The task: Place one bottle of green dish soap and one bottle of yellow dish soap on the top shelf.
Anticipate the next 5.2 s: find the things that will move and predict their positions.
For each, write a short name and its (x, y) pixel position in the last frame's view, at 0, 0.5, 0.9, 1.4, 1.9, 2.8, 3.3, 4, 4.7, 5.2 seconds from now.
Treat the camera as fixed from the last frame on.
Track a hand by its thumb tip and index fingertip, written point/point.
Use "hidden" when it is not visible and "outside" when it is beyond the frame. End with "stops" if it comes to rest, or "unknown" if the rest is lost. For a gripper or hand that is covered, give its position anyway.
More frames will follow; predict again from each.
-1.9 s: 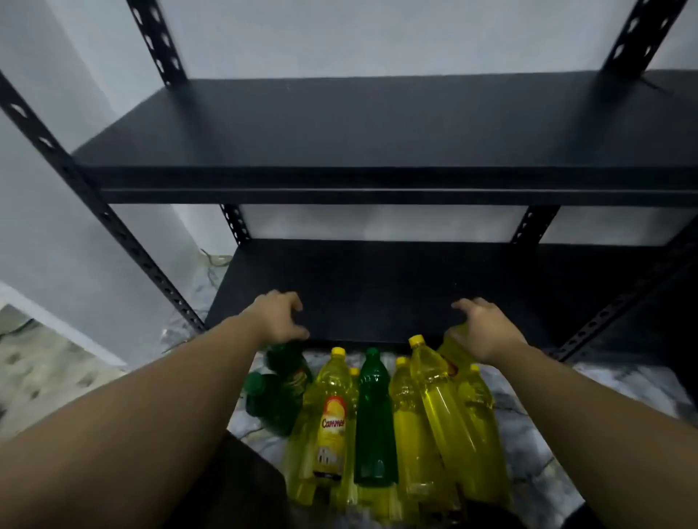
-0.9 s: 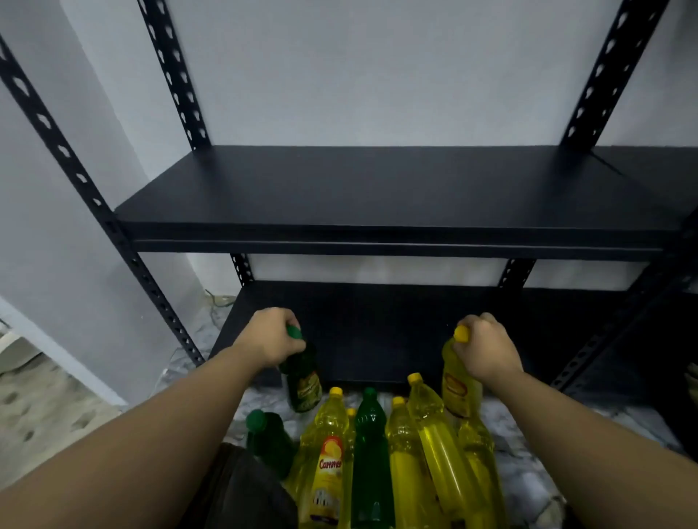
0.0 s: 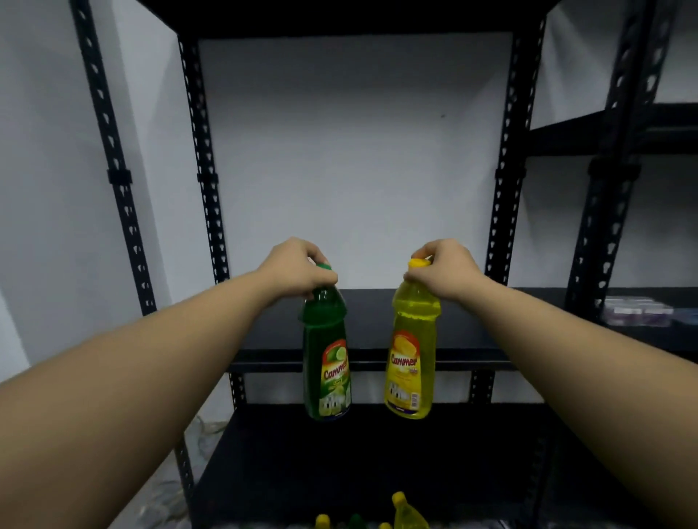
green dish soap bottle: (326, 349) (349, 277) (349, 281) (351, 281) stops
yellow dish soap bottle: (412, 345) (398, 288) (394, 287) (394, 286) (398, 286) (443, 282) (463, 273) (466, 260) stops
left hand: (329, 279)/(325, 276) (349, 222)/(346, 219) (353, 230)/(349, 225) (365, 275)/(342, 235) (360, 285)/(343, 267) (424, 340)/(408, 330) (425, 338)/(410, 322) (425, 338)/(411, 323) (425, 338)/(411, 323) (388, 338)/(380, 333)
right hand: (406, 273)/(412, 266) (393, 231)/(400, 219) (386, 232)/(396, 218) (375, 289)/(399, 268) (387, 305)/(409, 286) (431, 317)/(456, 297) (450, 307)/(471, 294) (454, 292)/(472, 289) (448, 309)/(468, 304) (447, 332)/(464, 321)

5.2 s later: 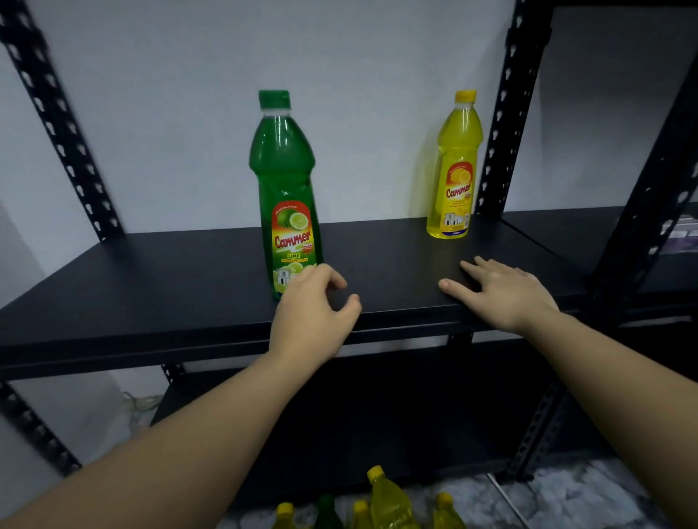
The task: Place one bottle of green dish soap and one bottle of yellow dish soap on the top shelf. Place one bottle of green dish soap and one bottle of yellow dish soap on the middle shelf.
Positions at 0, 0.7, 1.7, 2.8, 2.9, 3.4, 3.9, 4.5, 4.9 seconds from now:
green dish soap bottle: (288, 200) (313, 200) (413, 170) (427, 174) stops
green dish soap bottle: (326, 514) (326, 514) (326, 514) (326, 514) (326, 514) (326, 514) (326, 514) outside outside
yellow dish soap bottle: (389, 503) (389, 503) (389, 503) (389, 503) (389, 503) (389, 503) (389, 503) outside outside
left hand: (355, 295)/(343, 289) (325, 270)/(290, 234) (415, 230)/(387, 214) (422, 263)/(390, 230) (418, 283)/(390, 244) (402, 387)/(385, 331) (350, 507)/(307, 471) outside/(308, 525) outside
right hand: (444, 280)/(461, 259) (459, 302)/(471, 263) (466, 300)/(478, 262) (464, 301)/(477, 264) (464, 303)/(481, 267) (430, 393)/(446, 345) (377, 517)/(410, 454) outside/(416, 495) outside/(409, 515)

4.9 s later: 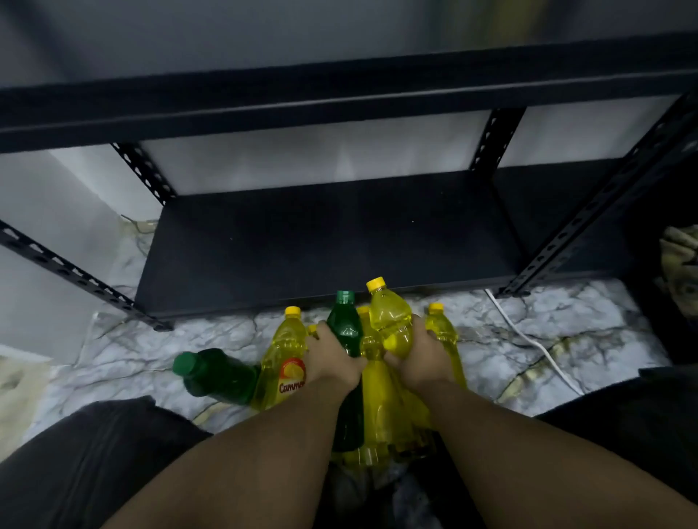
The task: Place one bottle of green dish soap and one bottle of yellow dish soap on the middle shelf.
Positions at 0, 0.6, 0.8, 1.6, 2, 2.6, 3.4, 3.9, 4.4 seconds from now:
green dish soap bottle: (347, 365) (363, 291) (380, 222) outside outside outside outside outside outside
yellow dish soap bottle: (397, 344) (429, 266) (470, 191) outside outside outside outside outside outside
left hand: (363, 360)/(327, 328) (391, 268)/(339, 205) (410, 206)/(346, 117) outside outside outside outside outside outside
right hand: (384, 354)/(408, 317) (390, 268)/(429, 227) (412, 189)/(468, 135) outside outside outside outside outside outside

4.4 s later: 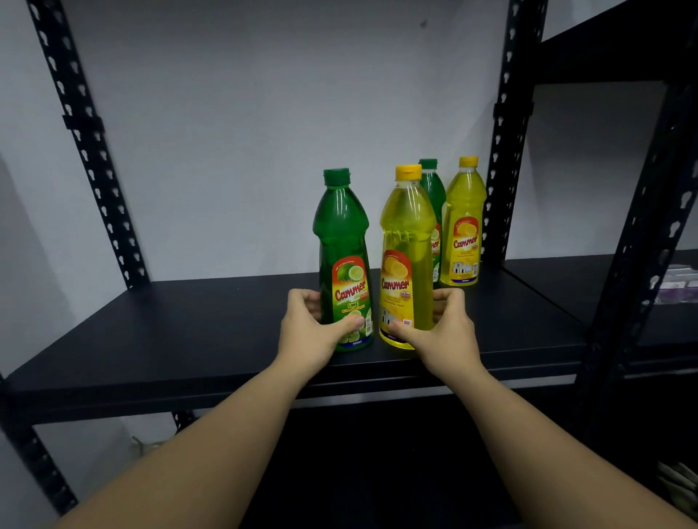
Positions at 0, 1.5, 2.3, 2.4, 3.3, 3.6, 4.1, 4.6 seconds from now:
green dish soap bottle: (345, 263) (337, 255) (337, 255) (337, 255) (340, 254) (345, 254) (404, 246) (430, 235)
yellow dish soap bottle: (407, 260) (482, 244) (476, 233) stops
left hand: (361, 317)/(319, 295) (441, 341)/(417, 312) (439, 340)/(417, 317) (439, 341)/(417, 318) (348, 325)/(310, 294) (355, 320)/(327, 298) (414, 309)/(381, 287) (438, 296)/(404, 278)
right hand: (388, 323)/(427, 296) (464, 306)/(497, 292) (460, 287)/(489, 281) (460, 289)/(490, 282) (463, 351)/(488, 321) stops

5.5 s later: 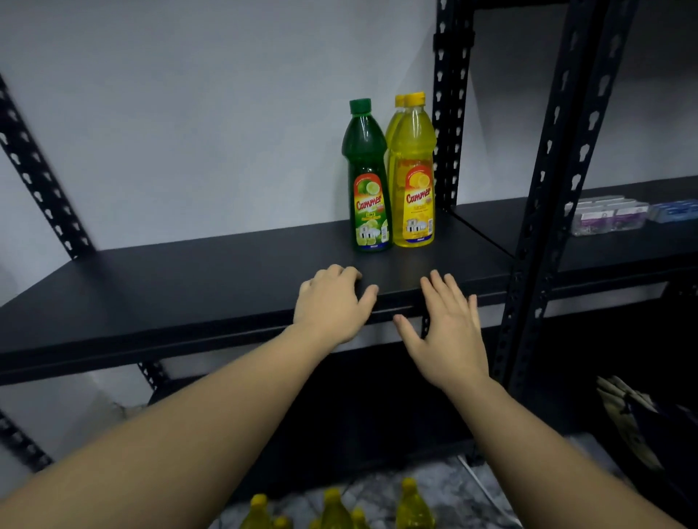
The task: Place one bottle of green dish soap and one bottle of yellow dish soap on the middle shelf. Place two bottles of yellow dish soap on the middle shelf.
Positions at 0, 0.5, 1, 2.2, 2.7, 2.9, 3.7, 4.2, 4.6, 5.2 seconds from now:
yellow dish soap bottle: (257, 514) (257, 514) (257, 514) outside outside (186, 528) (159, 370) (205, 202) (224, 208) (222, 210)
yellow dish soap bottle: (335, 512) (335, 512) (335, 512) outside (286, 521) (284, 493) (309, 337) (304, 204) (298, 202) (291, 203)
left hand: (374, 286)/(358, 273) (325, 446)/(295, 398) outside/(228, 505) outside outside/(228, 476) (268, 506)/(225, 442) (259, 360)/(185, 300) (266, 227)/(195, 179) (277, 229)/(221, 191) (264, 250)/(227, 222)
right hand: (399, 314)/(426, 277) (355, 429)/(382, 384) (309, 525)/(347, 472) outside/(348, 494) (296, 517)/(337, 437) (290, 480)/(337, 403) (297, 334)/(362, 255) (286, 219)/(342, 168) (284, 218)/(331, 175) (288, 258)/(328, 222)

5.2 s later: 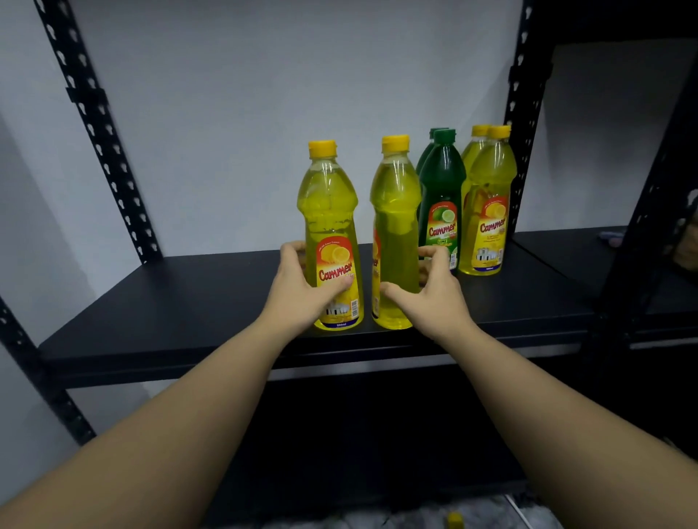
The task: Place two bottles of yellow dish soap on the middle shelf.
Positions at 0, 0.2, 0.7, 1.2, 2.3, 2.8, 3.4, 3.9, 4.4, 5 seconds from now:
yellow dish soap bottle: (332, 239) (332, 237) (332, 238) (334, 236) (373, 231) (374, 232) (423, 226) (458, 218) (461, 216) (458, 225)
yellow dish soap bottle: (395, 235) (397, 234) (393, 232) (396, 230) (498, 216) (503, 214) stops
left hand: (350, 275)/(313, 245) (347, 279)/(313, 243) (344, 279)/(314, 258) (345, 277)/(319, 258) (385, 292)/(354, 260) (385, 297)/(355, 261) (430, 293)/(396, 257) (462, 282)/(431, 251) (465, 277)/(437, 250) (400, 416)/(388, 381)
right hand: (376, 285)/(413, 251) (375, 291)/(413, 253) (385, 287)/(415, 255) (372, 287)/(418, 261) (477, 270)/(516, 251) (485, 266)/(520, 249) (484, 310)/(521, 295) (483, 311)/(518, 296) (483, 310)/(517, 295) (430, 400)/(449, 368)

